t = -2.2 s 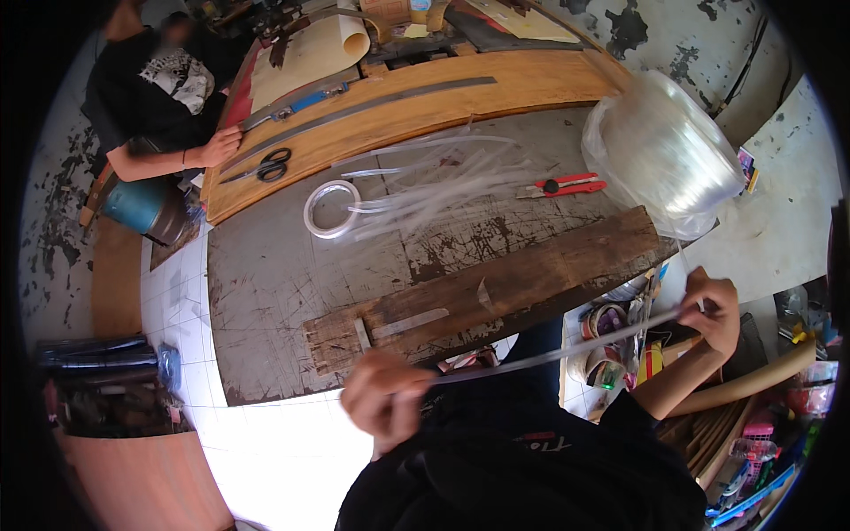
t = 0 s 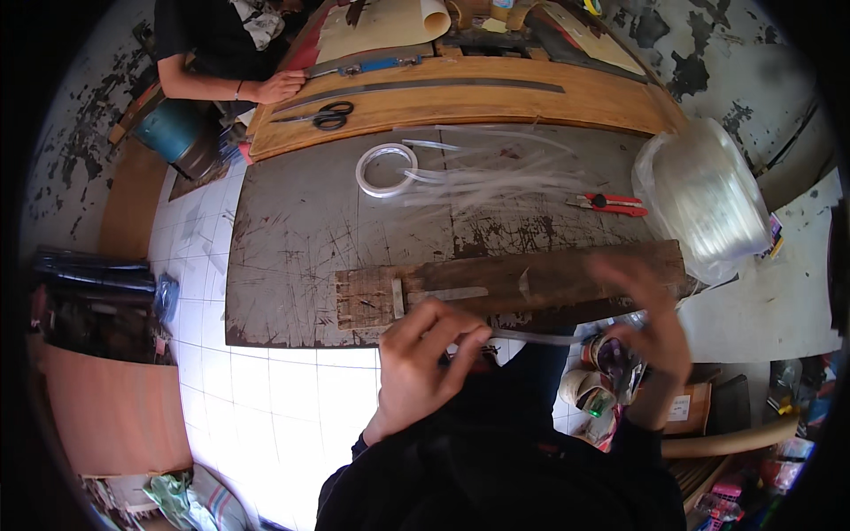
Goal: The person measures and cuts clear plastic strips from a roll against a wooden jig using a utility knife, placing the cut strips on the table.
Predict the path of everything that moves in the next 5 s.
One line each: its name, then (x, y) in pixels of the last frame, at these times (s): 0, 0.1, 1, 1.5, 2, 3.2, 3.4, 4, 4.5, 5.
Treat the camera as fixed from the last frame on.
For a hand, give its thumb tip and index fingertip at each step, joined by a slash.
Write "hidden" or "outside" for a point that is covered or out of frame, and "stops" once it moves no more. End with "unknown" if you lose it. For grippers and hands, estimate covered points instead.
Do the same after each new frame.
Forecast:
clear plastic strip: (538, 337) (482, 340) (456, 294) (449, 293) (448, 296) (482, 292) (506, 293) (517, 289) (515, 289) (494, 292)
left hand: (482, 330)/(474, 326) (465, 332)/(458, 327) (388, 323)/(386, 319) (404, 321)/(395, 310) (404, 320)/(397, 310) (430, 323)/(415, 299) (421, 322)/(412, 313) (411, 318)/(405, 312) (415, 324)/(402, 306) (551, 340)/(557, 283)
right hand: (590, 328)/(591, 268) (505, 348)/(489, 306) (476, 297)/(472, 286) (477, 289)/(464, 282) (472, 290)/(462, 287) (531, 288)/(526, 276) (623, 278)/(619, 270) (645, 269)/(645, 265) (640, 272)/(645, 265) (638, 271)/(643, 264)

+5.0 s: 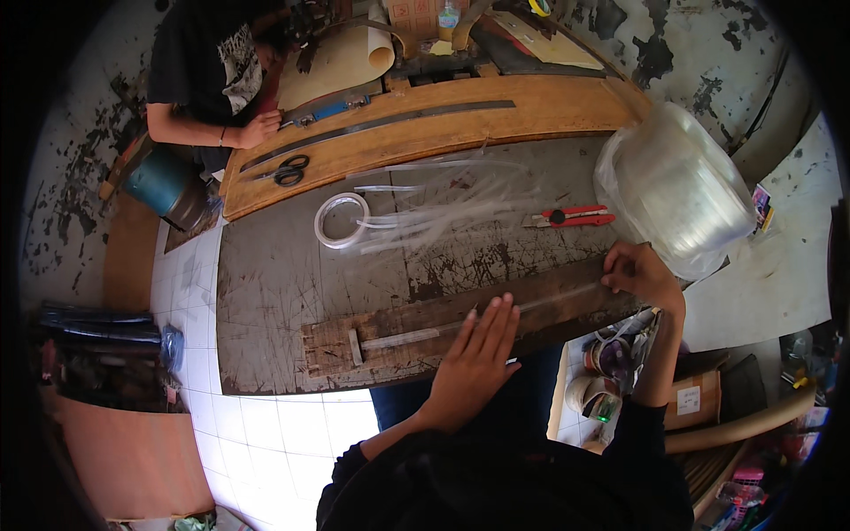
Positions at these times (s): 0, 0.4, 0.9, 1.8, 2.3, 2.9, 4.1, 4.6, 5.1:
red utility knife: (572, 216) (572, 216) (566, 217) (580, 333) (576, 331) (575, 339) (606, 255) (570, 221) (585, 230)
left hand: (518, 366)/(514, 311) (553, 343)/(561, 296) (540, 332)/(557, 294) (538, 333)/(556, 301) (536, 333)/(554, 302) (558, 330)/(556, 304) (552, 310)/(550, 301) (562, 317)/(561, 310) (555, 314)/(554, 306)
right hand: (606, 282)/(611, 273) (606, 283)/(611, 275) (588, 231)/(583, 208) (576, 362)/(591, 336) (573, 360)/(587, 333) (566, 373)/(585, 352) (603, 266)/(615, 252) (579, 239)/(582, 210) (563, 323)/(557, 316)

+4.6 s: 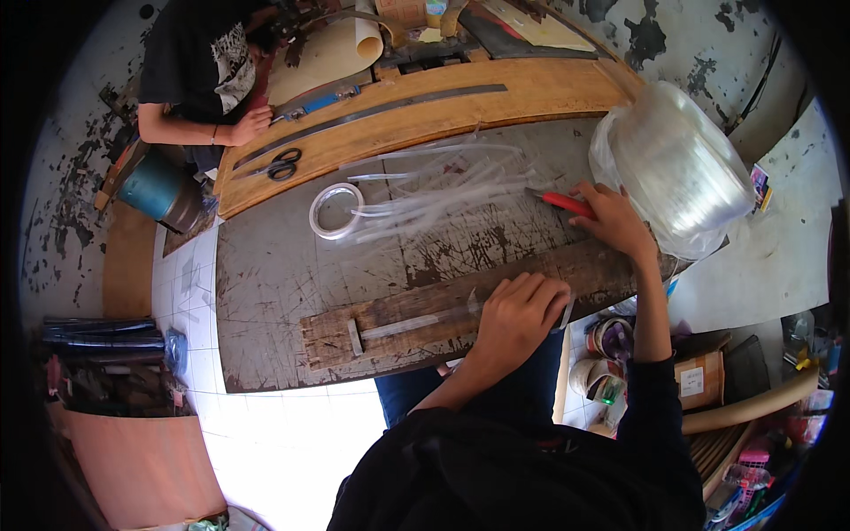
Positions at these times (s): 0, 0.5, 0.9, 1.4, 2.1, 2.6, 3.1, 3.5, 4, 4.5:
red utility knife: (566, 203) (581, 211) stops
clear plastic strip: (444, 316) (448, 315) (395, 284) hidden hidden hidden hidden hidden hidden hidden
clear plastic strip: hidden hidden hidden hidden (406, 321) (397, 328) (397, 329) (399, 328) (453, 315) (476, 310)
left hand: (561, 299)/(560, 292) (554, 296)/(553, 288) (495, 183)/(501, 173) (558, 290)/(548, 265) (343, 335)/(338, 331) (355, 353)/(355, 346) (366, 352)/(364, 345) (378, 352)/(374, 343) (381, 349)/(366, 333) (366, 359)/(358, 343)
right hand: (576, 220)/(578, 192) (562, 305)/(556, 298) (576, 312)/(559, 305) (563, 321)/(553, 304) (443, 312)/(446, 307) (415, 320)/(421, 317) (411, 321)/(417, 319) (409, 320)/(416, 318) (527, 295)/(541, 293) (593, 276)/(609, 274)

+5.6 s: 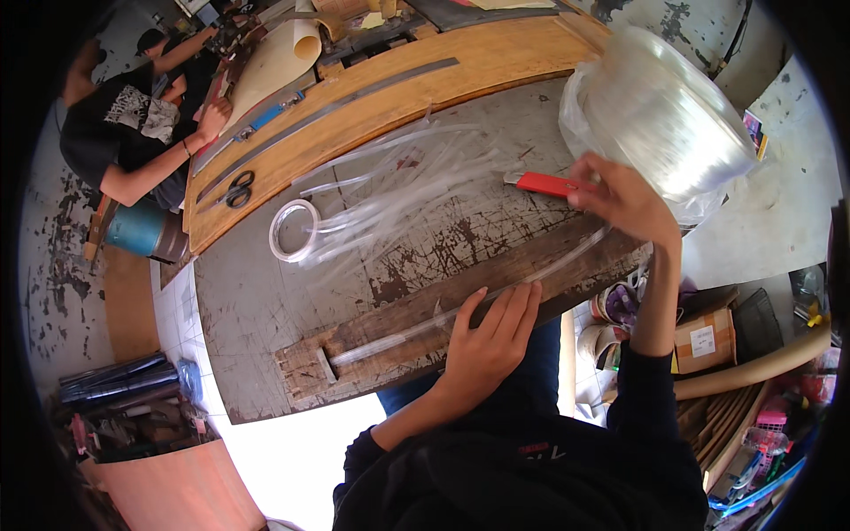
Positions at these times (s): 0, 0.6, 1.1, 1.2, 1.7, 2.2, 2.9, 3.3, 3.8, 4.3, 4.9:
red utility knife: (551, 185) (662, 198) (563, 313) (559, 313) (561, 322) (567, 316) (553, 312) (562, 317) (516, 163) (527, 187) (527, 187)
clear plastic strip: (438, 323) (430, 326) (431, 327) (428, 328) (430, 332) (424, 337) (418, 333) (426, 328) (421, 324) (420, 335) (366, 380)
left hand: (522, 328)/(530, 287) (516, 326)/(534, 284) (521, 315)/(529, 283) (520, 315)/(528, 284) (520, 315)/(528, 287) (537, 300)/(536, 285) (530, 287)/(526, 280) (533, 281)/(529, 276) (536, 275)/(529, 266) (546, 321)/(546, 311) (411, 433)/(428, 440)
right hand: (568, 211)/(573, 189) (639, 227)/(636, 194) (549, 335)/(570, 323) (545, 336)/(567, 325) (545, 343)/(567, 330) (551, 339)/(574, 329) (540, 325)/(565, 318) (548, 337)/(574, 330) (518, 178)/(517, 153) (540, 347)/(567, 319) (637, 396)/(610, 399)

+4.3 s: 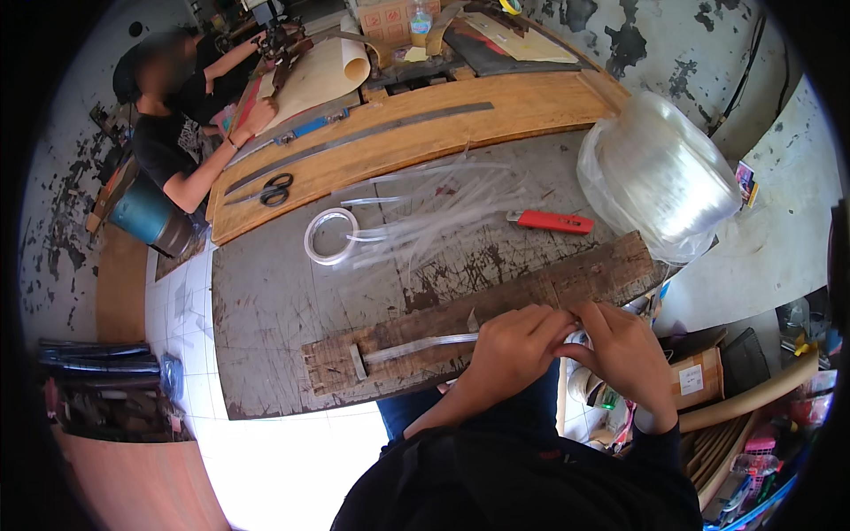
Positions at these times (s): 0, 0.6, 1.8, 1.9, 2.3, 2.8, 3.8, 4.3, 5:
clear plastic strip: (454, 339) (417, 365) hidden hidden hidden hidden hidden hidden hidden
clear plastic strip: hidden hidden (464, 368) (430, 364) (395, 346) (396, 352) stops
left hand: (564, 331)/(565, 322) (457, 414)/(467, 426) (436, 369)/(430, 360) (402, 372)/(396, 363) (344, 374)/(343, 373) (355, 369)/(352, 364) (364, 372)/(359, 362) unknown
right hand: (560, 351)/(583, 327) (648, 374)/(624, 385) (484, 377)/(491, 359) (453, 366)/(457, 351) (413, 342)/(421, 340) (410, 348)/(417, 348) stops

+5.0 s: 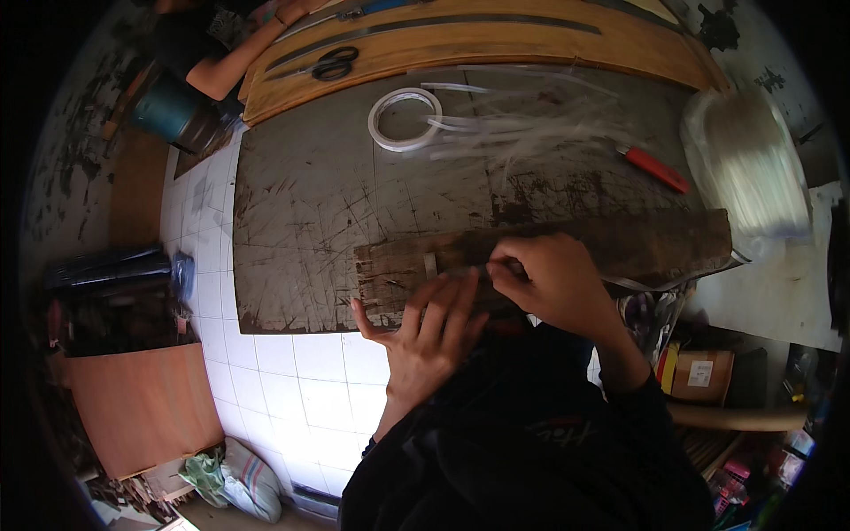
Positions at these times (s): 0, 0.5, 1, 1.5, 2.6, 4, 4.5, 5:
red utility knife: (653, 169) (653, 169) (653, 169) (653, 169) (653, 169) (667, 286) (658, 283) (650, 295)
clear plastic strip: (478, 271) (539, 265) (560, 261) (555, 263) (529, 264) (539, 269) (540, 271) (552, 266)
left hand: (477, 309)/(467, 276) (452, 311)/(469, 276) (436, 314)/(470, 280) (431, 313)/(469, 279) (611, 302)/(623, 250) (626, 284)/(641, 253) (625, 282)/(635, 256) (634, 264)/(636, 257)
right hand: (491, 271)/(499, 266) (630, 249)/(638, 252) (677, 241)/(689, 250) (674, 241)/(688, 249) (673, 243)/(686, 247) (652, 299)/(659, 294) (644, 296)/(653, 300) (634, 305)/(649, 310)

